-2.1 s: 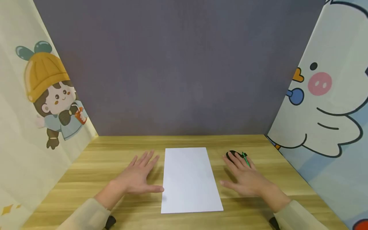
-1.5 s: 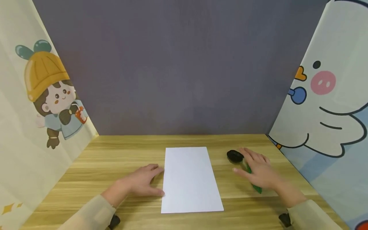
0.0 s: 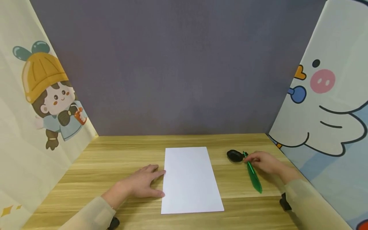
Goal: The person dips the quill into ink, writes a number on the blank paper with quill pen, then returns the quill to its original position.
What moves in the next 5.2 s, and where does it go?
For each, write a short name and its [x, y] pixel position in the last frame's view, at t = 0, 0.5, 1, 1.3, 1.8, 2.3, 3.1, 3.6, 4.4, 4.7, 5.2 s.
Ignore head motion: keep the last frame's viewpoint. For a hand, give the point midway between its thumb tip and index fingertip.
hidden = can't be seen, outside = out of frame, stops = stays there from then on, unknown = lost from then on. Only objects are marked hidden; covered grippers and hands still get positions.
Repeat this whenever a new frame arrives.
green feather quill pen: [252, 172] [252, 172] [252, 167] [256, 158] [257, 143] [259, 143] [253, 143] [253, 143] [252, 142] [244, 141] [230, 140]
right hand: [250, 164] [252, 165] [253, 163] [253, 157] [253, 152] [250, 150] [247, 152] [247, 152] [242, 149] [236, 149] [223, 147]

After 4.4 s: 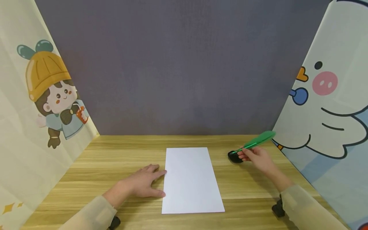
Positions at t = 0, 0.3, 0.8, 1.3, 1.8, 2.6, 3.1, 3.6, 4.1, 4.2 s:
green feather quill pen: [254, 142] [246, 142] [232, 140] [221, 140] [215, 138] [208, 139] stops
right hand: [243, 150] [237, 149] [224, 147] [213, 147] [207, 145] [202, 146] stops

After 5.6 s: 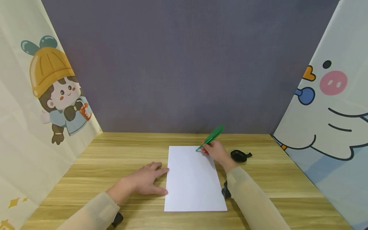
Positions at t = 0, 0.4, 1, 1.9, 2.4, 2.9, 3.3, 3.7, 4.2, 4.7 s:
green feather quill pen: [210, 139] [210, 139] [210, 138] [209, 139] [208, 139] [207, 140] [205, 141] [204, 141] [202, 142] [200, 143]
right hand: [205, 146] [205, 146] [205, 146] [204, 147] [203, 148] [201, 149] [200, 149] [199, 150] [197, 151] [195, 152]

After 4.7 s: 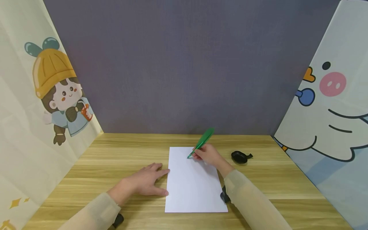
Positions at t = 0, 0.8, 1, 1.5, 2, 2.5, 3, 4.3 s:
green feather quill pen: [201, 144] [198, 144] [198, 145] [197, 146] [195, 147] [194, 149] [193, 150] [193, 157]
right hand: [196, 153] [194, 154] [193, 155] [192, 156] [191, 158] [189, 160] [188, 162] [189, 169]

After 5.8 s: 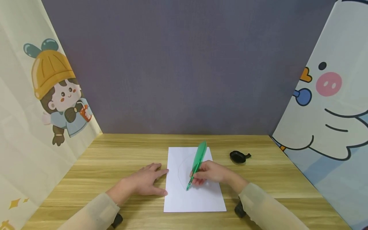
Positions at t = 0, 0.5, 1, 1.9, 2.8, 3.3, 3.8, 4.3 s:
green feather quill pen: [197, 166] [200, 168] [203, 169] [209, 169] [215, 168] [216, 167] [218, 166] [220, 163]
right hand: [194, 179] [198, 182] [201, 183] [208, 183] [214, 181] [216, 180] [217, 178] [219, 176]

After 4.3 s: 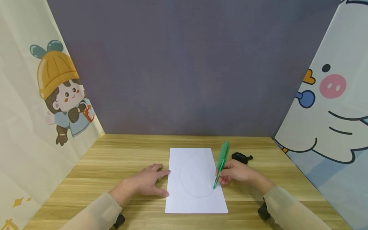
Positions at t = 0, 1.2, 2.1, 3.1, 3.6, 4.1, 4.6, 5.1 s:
green feather quill pen: [221, 165] [224, 158] [223, 153] [220, 151] [217, 149] [214, 149] [212, 150] [208, 150]
right hand: [221, 178] [221, 169] [220, 164] [216, 161] [213, 160] [210, 159] [209, 159] [205, 160]

